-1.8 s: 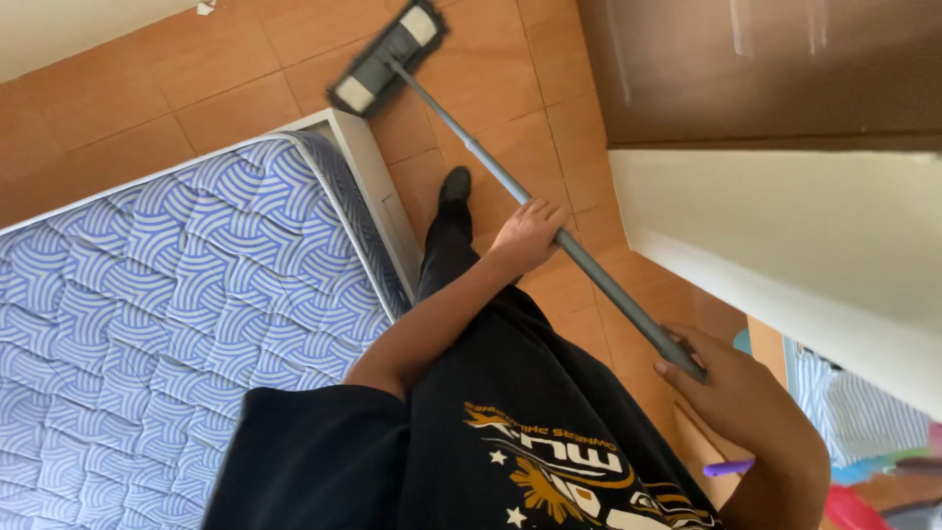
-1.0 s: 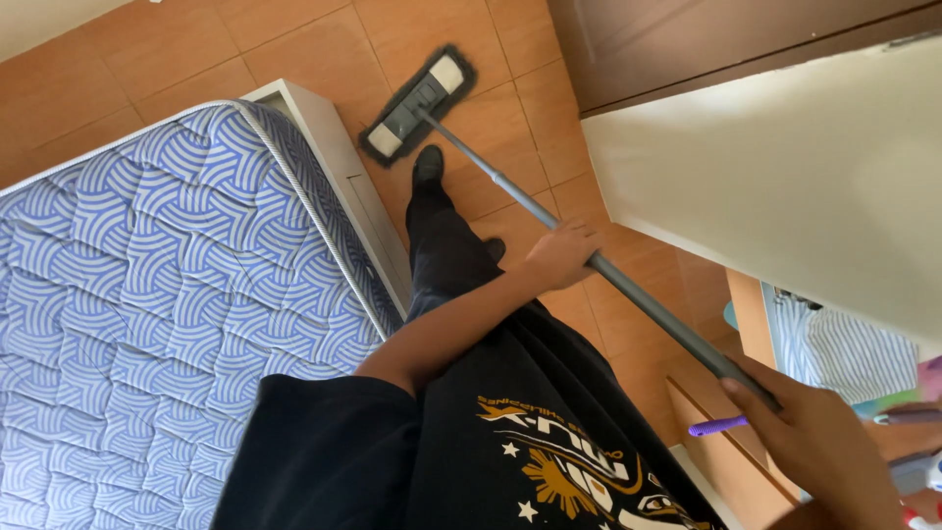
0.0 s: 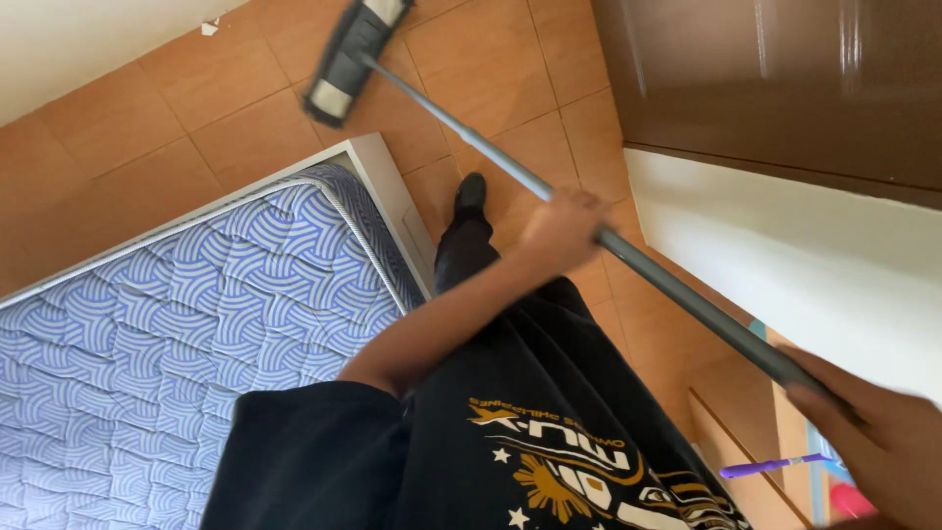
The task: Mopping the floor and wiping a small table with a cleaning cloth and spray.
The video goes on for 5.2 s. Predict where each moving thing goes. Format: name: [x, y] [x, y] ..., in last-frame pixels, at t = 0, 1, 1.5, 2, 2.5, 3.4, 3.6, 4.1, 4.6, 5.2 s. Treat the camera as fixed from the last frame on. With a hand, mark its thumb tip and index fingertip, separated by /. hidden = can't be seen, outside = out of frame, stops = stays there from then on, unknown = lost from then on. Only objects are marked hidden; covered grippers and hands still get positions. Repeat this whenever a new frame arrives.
grey flat mop: [493, 155] [625, 265] [532, 189] [392, 120] [588, 60] [383, 88] [367, 86] [525, 189] [609, 98] [534, 262]
left hand: [603, 242]/[611, 231] [687, 314]/[689, 307] [562, 217]/[568, 212] [475, 171]/[471, 156] [654, 148]/[658, 139] [439, 165]/[442, 154] [430, 152]/[431, 141] [588, 259]/[593, 244] [595, 182]/[598, 178] [467, 333]/[471, 332]
right hand: [797, 393]/[796, 357] [847, 439]/[828, 422] [676, 326]/[672, 305] [587, 250]/[578, 239] [777, 282]/[767, 266] [521, 244]/[516, 218] [516, 223]/[515, 221] [749, 400]/[729, 373] [688, 318]/[680, 299] [424, 482]/[425, 470]

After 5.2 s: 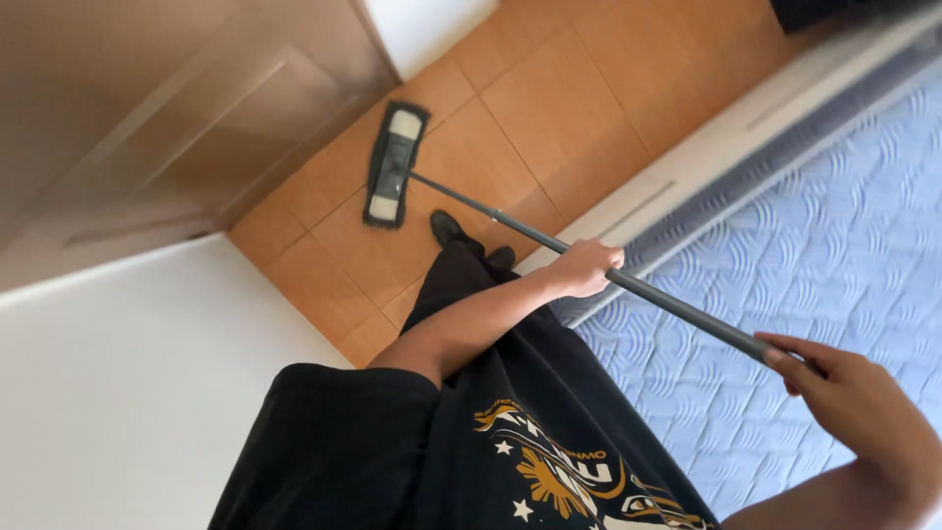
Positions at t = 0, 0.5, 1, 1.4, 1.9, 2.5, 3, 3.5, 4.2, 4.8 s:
grey flat mop: [527, 231] [565, 208] [548, 112] [481, 294] [384, 375] [565, 220] [725, 74] [707, 107] [767, 104] outside
left hand: [614, 272]/[612, 268] [564, 304]/[568, 301] [499, 184]/[506, 185] [413, 360]/[432, 367] [303, 459]/[310, 455] [479, 263]/[511, 268] [606, 128]/[667, 121] [566, 190]/[607, 215] [610, 165]/[652, 146] outside
right hand: [767, 360]/[759, 344] [600, 441]/[588, 428] [472, 280]/[477, 278] [351, 504]/[348, 488] outside [452, 334]/[468, 322] [661, 131]/[666, 132] [589, 234]/[591, 226] [690, 224]/[686, 213] outside

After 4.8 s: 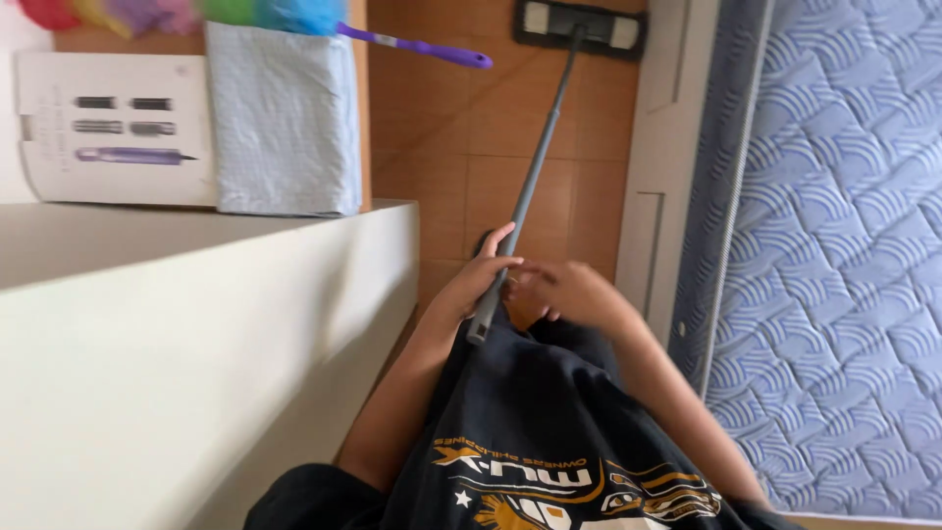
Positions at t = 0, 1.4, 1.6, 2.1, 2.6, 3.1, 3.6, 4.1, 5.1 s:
grey flat mop: [545, 140] [482, 68] [510, 118] [567, 387] [580, 491] outside [582, 526] [580, 526] outside
red spray bottle with white nozzle: hidden [542, 45] [629, 251] [649, 449] [695, 516] [667, 507] [639, 471] [630, 477] [641, 495]
left hand: [519, 262]/[514, 226] [471, 175]/[459, 174] [485, 210]/[470, 230] [497, 458]/[486, 468] outside outside outside outside outside
right hand: [530, 281]/[521, 268] [556, 57]/[574, 0] [632, 233]/[667, 184] [638, 368]/[646, 359] [670, 423]/[674, 412] [639, 415]/[645, 403] [614, 381]/[623, 370] [602, 389]/[608, 372] [607, 403]/[614, 387]

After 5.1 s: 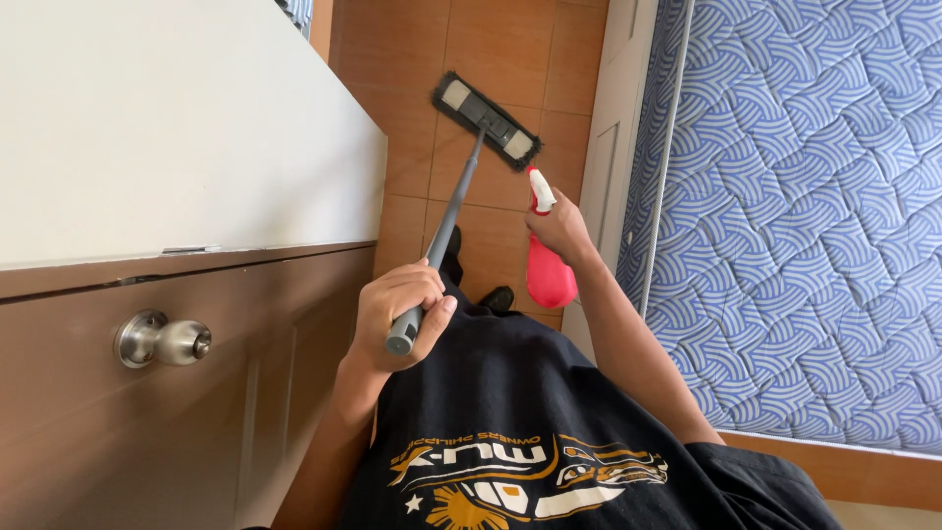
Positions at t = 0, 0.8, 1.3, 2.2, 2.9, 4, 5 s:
grey flat mop: [462, 188] [374, 60] outside outside [583, 200] [592, 55] [589, 51]
red spray bottle with white nozzle: [549, 265] [505, 119] outside outside stops
left hand: [450, 296]/[426, 315] [330, 104]/[339, 145] outside outside [588, 256]/[572, 244] [562, 181]/[602, 160] [544, 175]/[599, 159]
right hand: [529, 217]/[539, 206] [480, 62]/[495, 15] outside outside [599, 368]/[595, 343] [590, 199]/[603, 179] [582, 190]/[599, 171]

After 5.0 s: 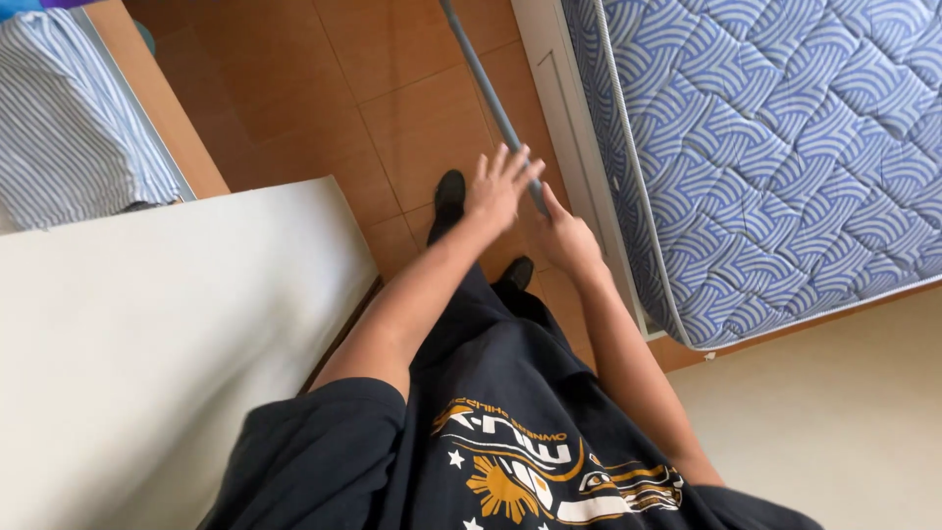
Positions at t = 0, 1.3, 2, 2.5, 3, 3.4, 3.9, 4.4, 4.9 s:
grey flat mop: [474, 62] [474, 208] [286, 34] outside outside outside outside outside outside
left hand: [495, 197]/[542, 158] [568, 346]/[573, 310] [382, 166]/[377, 141] [327, 24]/outside outside [308, 3]/outside [271, 17]/[254, 13] outside outside
right hand: [539, 217]/[547, 182] [593, 380]/[592, 334] [369, 194]/[379, 164] outside [387, 6]/outside [288, 1]/outside [259, 52]/[260, 92] outside outside

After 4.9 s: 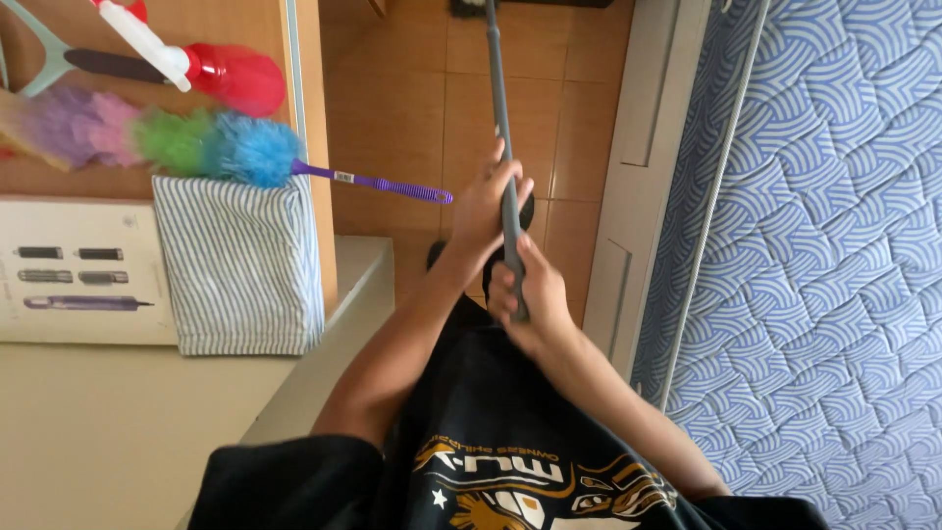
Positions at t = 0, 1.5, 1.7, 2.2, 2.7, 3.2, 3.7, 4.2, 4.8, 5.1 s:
grey flat mop: [499, 88] [458, 94] [461, 134] [490, 238] [566, 396] [593, 368] [587, 452] [516, 401] [458, 361] [509, 359]
left hand: [529, 179]/[517, 172] [489, 170]/[493, 157] [513, 236]/[510, 221] [526, 318]/[520, 306] [593, 479]/[584, 463] [588, 418]/[594, 416] outside [585, 449]/[585, 440] [531, 361]/[517, 363] [601, 385]/[587, 378]
right hand: [521, 244]/[508, 251] [521, 217]/[512, 228] [530, 295]/[513, 299] [528, 404]/[511, 386] outside [597, 503]/[598, 488] outside outside/[628, 507] [615, 473]/[610, 458] [747, 479]/[748, 461]

